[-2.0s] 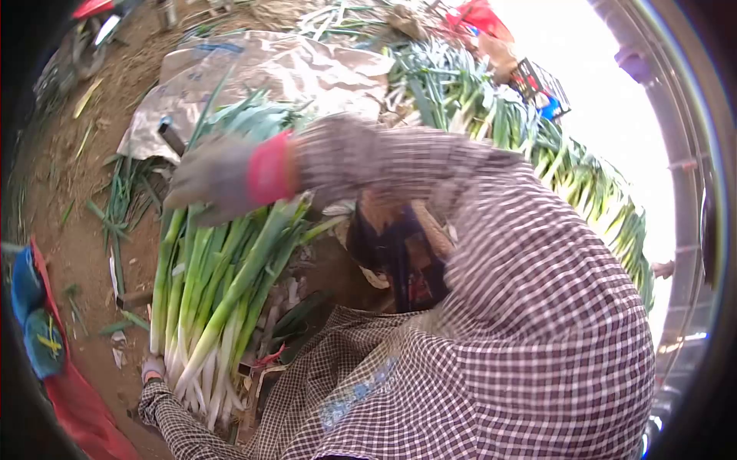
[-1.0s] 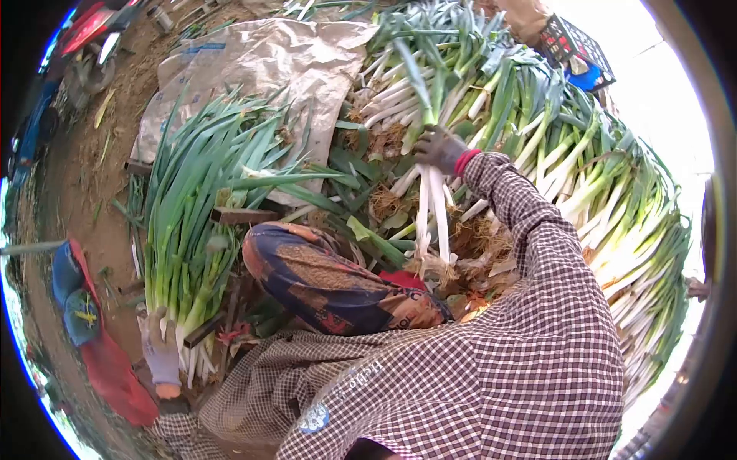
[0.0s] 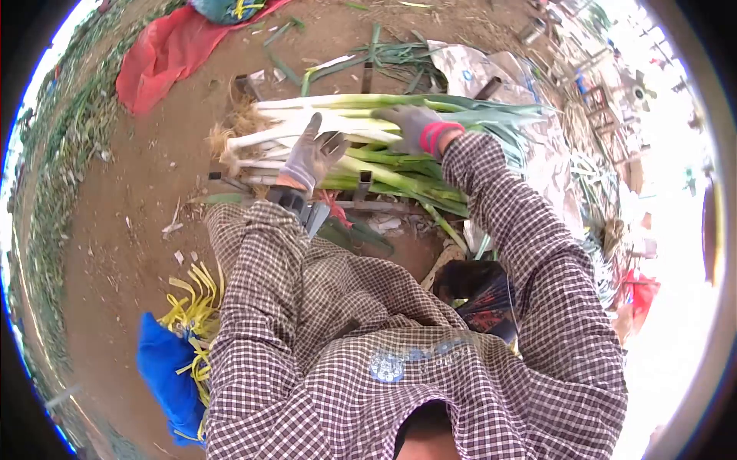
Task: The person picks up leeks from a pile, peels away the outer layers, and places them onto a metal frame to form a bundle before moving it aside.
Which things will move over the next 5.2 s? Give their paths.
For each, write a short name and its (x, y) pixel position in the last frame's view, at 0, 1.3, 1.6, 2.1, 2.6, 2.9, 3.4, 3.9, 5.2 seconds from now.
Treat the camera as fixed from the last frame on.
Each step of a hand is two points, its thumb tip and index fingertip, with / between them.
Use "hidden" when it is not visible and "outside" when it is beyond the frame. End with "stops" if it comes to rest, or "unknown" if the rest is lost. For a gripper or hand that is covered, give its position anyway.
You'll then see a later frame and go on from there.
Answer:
small bunch of leeks: (378, 120) (380, 152) (370, 144) (377, 130) (377, 130) (377, 130) (377, 130) hidden hidden
left hand: (318, 116)/(327, 122) (353, 166)/(360, 177) (337, 132)/(343, 142) (351, 140)/(359, 144) (365, 127)/(364, 137) (338, 141)/(326, 138) (257, 112)/(254, 104) unknown
right hand: (391, 144)/(377, 115) (425, 168)/(421, 148) (393, 124)/(382, 115) (395, 132)/(386, 110) (460, 161)/(462, 140) (460, 194)/(469, 157) (396, 132)/(389, 111) unknown

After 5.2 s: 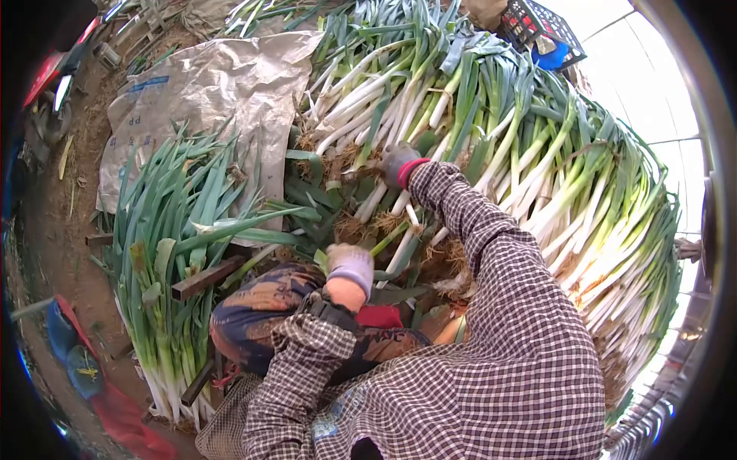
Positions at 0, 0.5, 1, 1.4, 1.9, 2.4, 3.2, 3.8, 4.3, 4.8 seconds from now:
thick leek with bushy roots: (410, 113) (410, 113) (410, 113) (395, 135) (415, 144) (429, 111) (420, 101) (388, 106) (375, 102) (360, 97)
leeks with loose outer skins: hidden hidden hidden hidden hidden hidden (372, 95) (356, 163) (355, 170) (338, 162)
left hand: (367, 266)/(359, 262) (372, 266)/(360, 258) (359, 249)/(345, 230) (363, 200)/(352, 199) (380, 221)/(365, 209) (385, 189)/(370, 185) (364, 182)/(361, 167) (305, 180)/(310, 174) (279, 175)/(281, 165) (265, 166)/(268, 152)
right hand: (389, 176)/(379, 164) (396, 174)/(389, 157) (408, 174)/(400, 162) (421, 139)/(412, 113) (427, 104)/(420, 108) (365, 122)/(364, 97) (373, 153)/(361, 141) (390, 237)/(373, 227) (342, 222)/(336, 214) (319, 209)/(308, 207)

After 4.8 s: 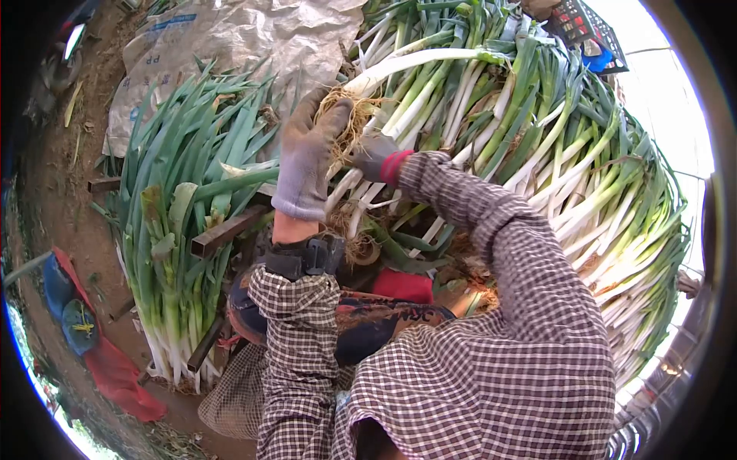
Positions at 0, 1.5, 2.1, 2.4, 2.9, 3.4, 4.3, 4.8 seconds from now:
thick leek with bushy roots: (428, 55) (427, 53) (445, 73) (460, 50) (381, 112) (280, 154) (280, 198) (307, 214)
leeks with loose outer skins: (403, 117) (573, 165) (594, 205) (595, 144) (508, 166) (475, 163) (450, 162) (434, 134)
left hand: (347, 104)/(343, 90) (579, 240)/(534, 88) (219, 140)/(209, 128) (190, 206)/(186, 184) (549, 275)/(471, 123) (113, 206)/(136, 179) (142, 281)/(169, 251) (220, 307)/(243, 287)
right hand: (362, 164)/(350, 160) (567, 158)/(574, 50) (573, 239)/(575, 152) unknown

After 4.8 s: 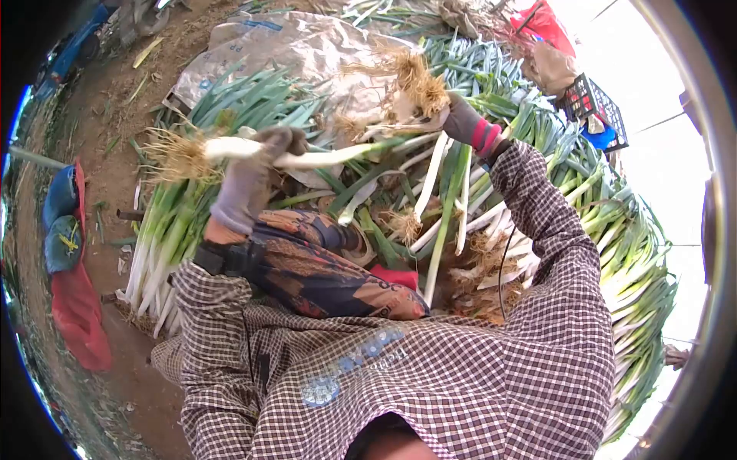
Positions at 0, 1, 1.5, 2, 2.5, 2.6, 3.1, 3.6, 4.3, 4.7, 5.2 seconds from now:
thick leek with bushy roots: (336, 158) (354, 124) (342, 144) (332, 166) (339, 124) (338, 122) (341, 133) (481, 54) (213, 76) (130, 101) (142, 233)
leeks with loose outer skins: (428, 115) (379, 119) (362, 145) (345, 151) (357, 122) (357, 119) (356, 129) (497, 60) (232, 56) (126, 80) (137, 227)
left hand: (285, 131)/(300, 136) (368, 88)/(360, 74) (342, 103)/(339, 88) (295, 137)/(291, 116) (254, 127)/(276, 100) (248, 110)/(273, 79) (263, 87)/(275, 99) (312, 201)/(294, 176) (216, 31)/(212, 29) (56, 215)/(71, 194) (197, 307)/(198, 299)
right hand: (427, 108)/(413, 93) outside outside (461, 178)/(451, 135) (345, 146)/(346, 121) (348, 142)/(349, 116) (345, 142)/(350, 115) (473, 21)/(470, 11) (297, 158)/(289, 75) (194, 76)/(178, 52) (143, 203)/(134, 202)

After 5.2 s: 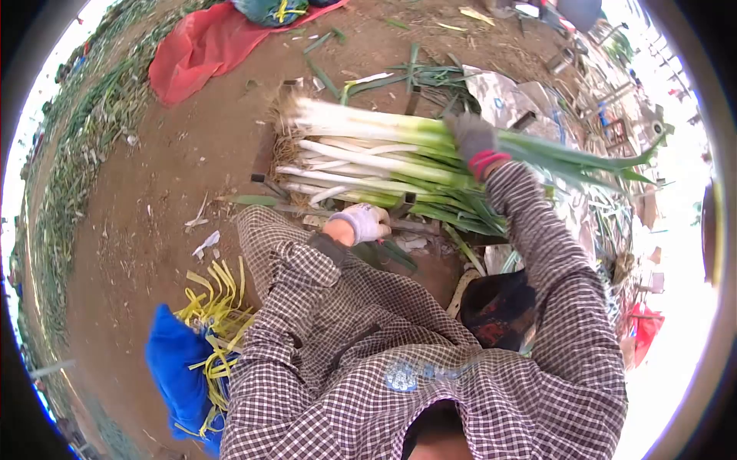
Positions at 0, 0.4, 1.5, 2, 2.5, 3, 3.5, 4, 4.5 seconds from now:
long leek with bushy roots: hidden hidden (586, 302) (573, 297) (564, 319) (560, 309) (625, 341) (643, 327) (632, 328)
leek with brown-stained stalk: hidden hidden hidden hidden (578, 296) (578, 296) (629, 335) (655, 312) (624, 281)
left hand: (387, 231)/(385, 224) (394, 177)/(389, 164) (399, 139)/(415, 111) (412, 130)/(422, 101) (421, 142)/(433, 112) (419, 142)/(431, 112) (545, 185)/(561, 174) (643, 337)/(652, 315) (653, 287)/(652, 282)
right hand: (463, 130)/(457, 116) (456, 155)/(440, 127) (556, 317)/(556, 317) (558, 289)/(562, 281) (552, 312)/(552, 312) (552, 309)/(552, 305) (631, 328)/(635, 327) (680, 320)/(677, 305) (662, 315)/(657, 305)

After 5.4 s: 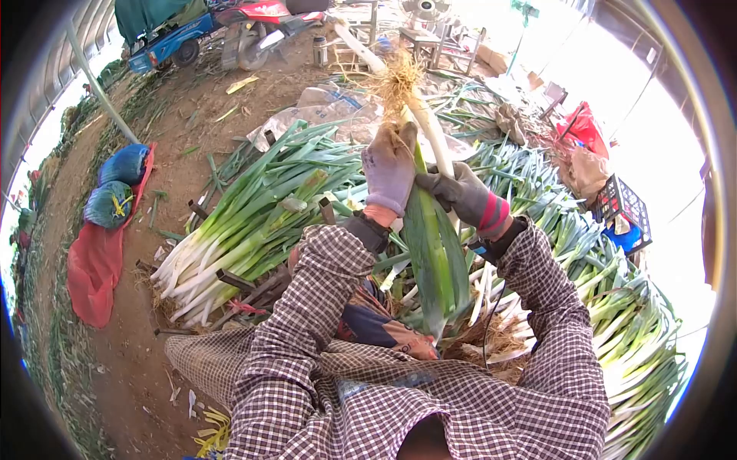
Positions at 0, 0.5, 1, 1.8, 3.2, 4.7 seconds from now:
long leek with bushy roots: (444, 167) (464, 174) (475, 183) (477, 186) (315, 121) (224, 221)
leek with brown-stained stalk: (409, 132) (420, 137) (429, 141) (435, 153) (313, 129) (231, 229)
left hand: (411, 131)/(402, 134) (428, 128)/(408, 117) (403, 114)/(405, 117) (418, 121)/(425, 119) (272, 157)/(276, 152) (268, 303)/(270, 298)
right hand: (421, 175)/(422, 190) (442, 191)/(441, 206) (451, 203)/(443, 213) (459, 201)/(449, 208) (362, 165)/(343, 128) (471, 166)/(480, 175)

